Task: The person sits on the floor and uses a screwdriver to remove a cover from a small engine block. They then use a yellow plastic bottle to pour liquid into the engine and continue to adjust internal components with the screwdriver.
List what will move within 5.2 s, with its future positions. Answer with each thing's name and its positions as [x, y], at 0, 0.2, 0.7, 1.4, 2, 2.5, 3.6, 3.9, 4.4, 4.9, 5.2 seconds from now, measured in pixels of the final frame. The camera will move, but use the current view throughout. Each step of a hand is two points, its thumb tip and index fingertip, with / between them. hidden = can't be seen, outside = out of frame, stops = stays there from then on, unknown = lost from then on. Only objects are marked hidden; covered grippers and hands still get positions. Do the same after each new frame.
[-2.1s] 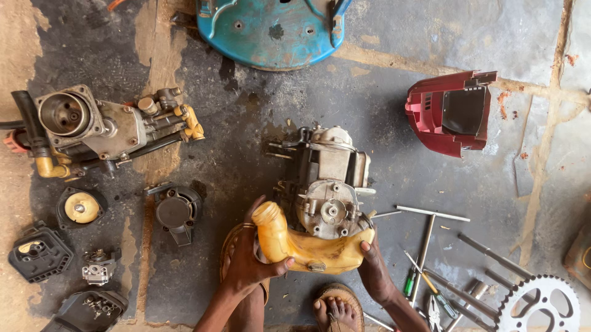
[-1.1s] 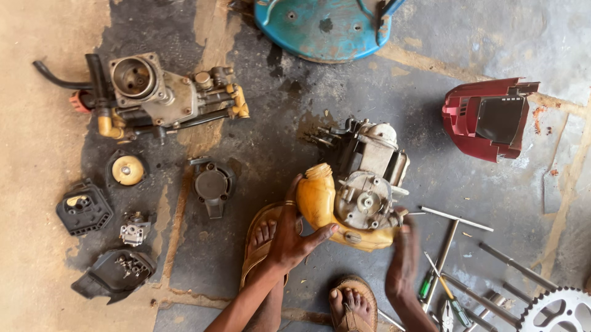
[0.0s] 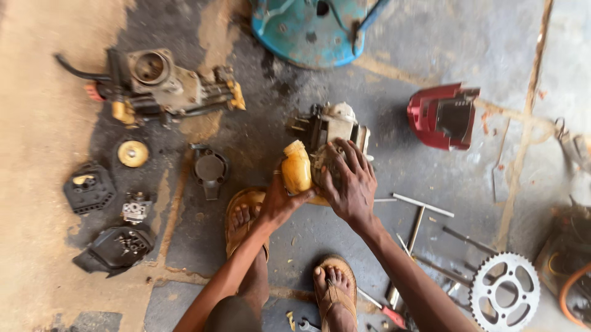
yellow plastic fuel tank: [298, 179] [300, 178] [301, 191] [300, 206] [318, 206] [321, 212] [314, 207] [312, 214] [315, 222] [298, 197] [294, 192]
small metal engine block: [337, 144] [335, 142] [341, 166] [336, 172] [354, 167] [355, 172] [352, 168] [350, 173] [349, 175] [332, 149] [326, 150]
left hand: [315, 192]/[293, 159] [319, 194]/[291, 157] [315, 212]/[300, 177] [311, 222]/[295, 174] [321, 219]/[305, 167] [323, 220]/[304, 157] [320, 224]/[300, 164] [315, 221]/[281, 157] [315, 225]/[304, 176] [303, 212]/[295, 182] [301, 198]/[291, 177]
right hand: [324, 172]/[330, 145] [329, 175]/[333, 148] [345, 197]/[341, 169] [357, 199]/[344, 173] [363, 242]/[399, 206] [362, 239]/[383, 194] [356, 238]/[373, 196] [357, 241]/[374, 196] [363, 245]/[376, 207] [433, 290]/[457, 258] [440, 312]/[461, 283]

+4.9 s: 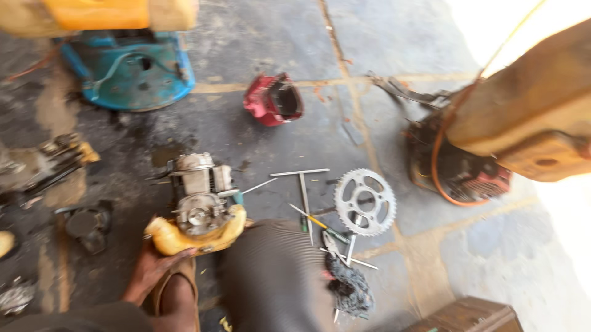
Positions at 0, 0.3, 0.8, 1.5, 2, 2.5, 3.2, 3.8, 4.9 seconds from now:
yellow plastic fuel tank: [185, 243] [182, 241] [165, 242] [185, 250] [168, 251] stops
small metal engine block: [198, 192] [197, 195] [184, 194] [205, 206] [207, 215] [202, 217] [206, 216] [208, 215] [207, 211]
black round recoil starter cover: [87, 225] [87, 225] [87, 225] [87, 225] [80, 240] [78, 250] [204, 251] [200, 236] [205, 230]
left hand: [192, 252]/[182, 232] [188, 242]/[179, 231] [170, 251]/[154, 243] [196, 264]/[159, 231] [111, 250]/[73, 221] [105, 275]/[59, 235] [226, 280]/[203, 232] [223, 261]/[193, 222] [230, 252]/[198, 223]
right hand: [300, 253]/[301, 219] [318, 268]/[318, 236] [308, 261]/[303, 234] [233, 229]/[220, 209] [224, 271]/[215, 223] [215, 276]/[210, 222] [232, 280]/[218, 225] [236, 276]/[221, 223] [234, 273]/[222, 222]

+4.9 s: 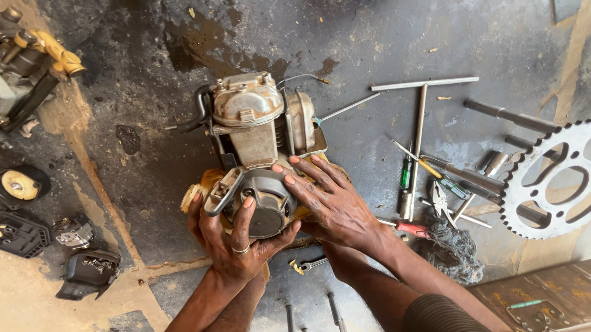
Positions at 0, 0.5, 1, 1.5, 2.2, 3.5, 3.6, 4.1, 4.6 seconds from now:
black round recoil starter cover: [260, 203] [262, 201] [263, 199] [262, 198] [253, 207] [254, 217] [256, 214] [252, 208] [264, 205]
left hand: [298, 225]/[249, 203] [300, 234]/[248, 194] [294, 232]/[251, 196] [295, 232]/[252, 201] [287, 242]/[242, 196] [287, 251]/[243, 221] [288, 249]/[246, 218] [286, 243]/[243, 205] [290, 236]/[255, 189]
right hand: [300, 231]/[285, 178] [300, 233]/[287, 173] [296, 231]/[288, 173] [290, 237]/[285, 169] [292, 229]/[278, 174] [282, 230]/[283, 177] [283, 227]/[282, 177] [280, 217]/[285, 167] [383, 165]/[388, 141]

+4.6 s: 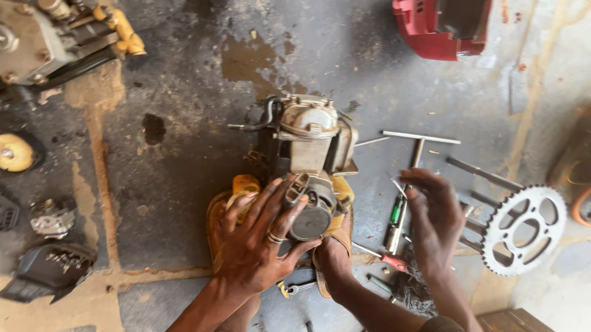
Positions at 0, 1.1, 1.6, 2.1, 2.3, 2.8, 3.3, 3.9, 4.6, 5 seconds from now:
black round recoil starter cover: [312, 210] [310, 206] [306, 206] [306, 205] [306, 205] [306, 203] [316, 199] [312, 199] [304, 192] [298, 187]
long screwdriver with dark green handle: [364, 143] [425, 299] [372, 290] [347, 296] [344, 297] [365, 287] [363, 294] [357, 303] outside [348, 284]
left hand: [318, 245]/[302, 195] [317, 246]/[320, 206] [314, 245]/[316, 206] [318, 247]/[316, 206] [318, 248]/[317, 206] [319, 241]/[314, 205] [316, 249]/[323, 201] [313, 236]/[318, 205] [298, 230]/[309, 194] [300, 232]/[308, 186]
right hand: [407, 190]/[412, 171] [454, 316]/[422, 301] [420, 330]/[387, 309] outside/[357, 327] outside/[352, 330] [390, 301]/[365, 289] [417, 331]/[387, 316] outside/[363, 312] outside outside/[336, 307]

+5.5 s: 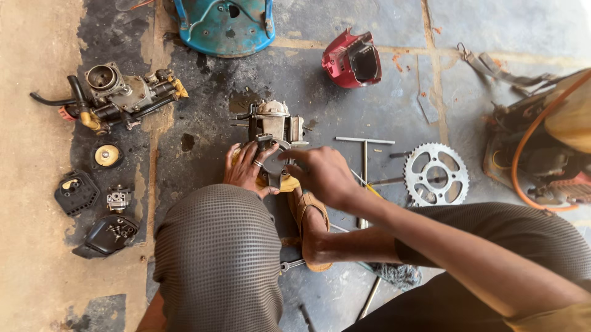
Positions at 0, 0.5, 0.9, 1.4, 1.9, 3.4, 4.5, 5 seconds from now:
right hand: [286, 168]/[280, 157] [301, 166]/[297, 146] [289, 179]/[292, 162] [294, 177]/[290, 158] [298, 152]/[293, 152] [298, 178]/[277, 153] [297, 190]/[280, 181] [321, 187]/[295, 145]

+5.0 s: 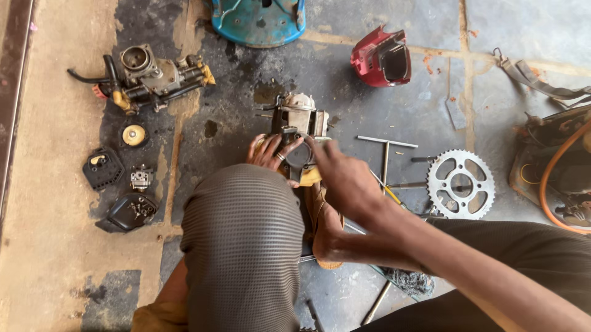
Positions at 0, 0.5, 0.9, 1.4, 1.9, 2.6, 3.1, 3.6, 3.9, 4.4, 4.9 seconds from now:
long screwdriver with dark green handle: [319, 164] [318, 163] [322, 166] [318, 169] [309, 171] [297, 158] [298, 164] [297, 175] [300, 168] [301, 166] [295, 167]
left hand: [298, 188]/[298, 140] [295, 191]/[298, 141] [284, 188]/[291, 146] [188, 111]/[180, 60] [313, 177]/[312, 166] [297, 177]/[294, 168] [297, 178]/[295, 168] [298, 176]/[298, 166] [301, 179]/[299, 171] stops
right hand: [342, 187]/[319, 143] [324, 193]/[322, 183] [331, 183]/[316, 176] [314, 182]/[310, 167] [305, 165]/[300, 157] [325, 179]/[294, 172] [320, 194]/[296, 173] [310, 184]/[305, 173] [326, 184]/[292, 164] [325, 183]/[291, 167] [313, 195]/[283, 179]

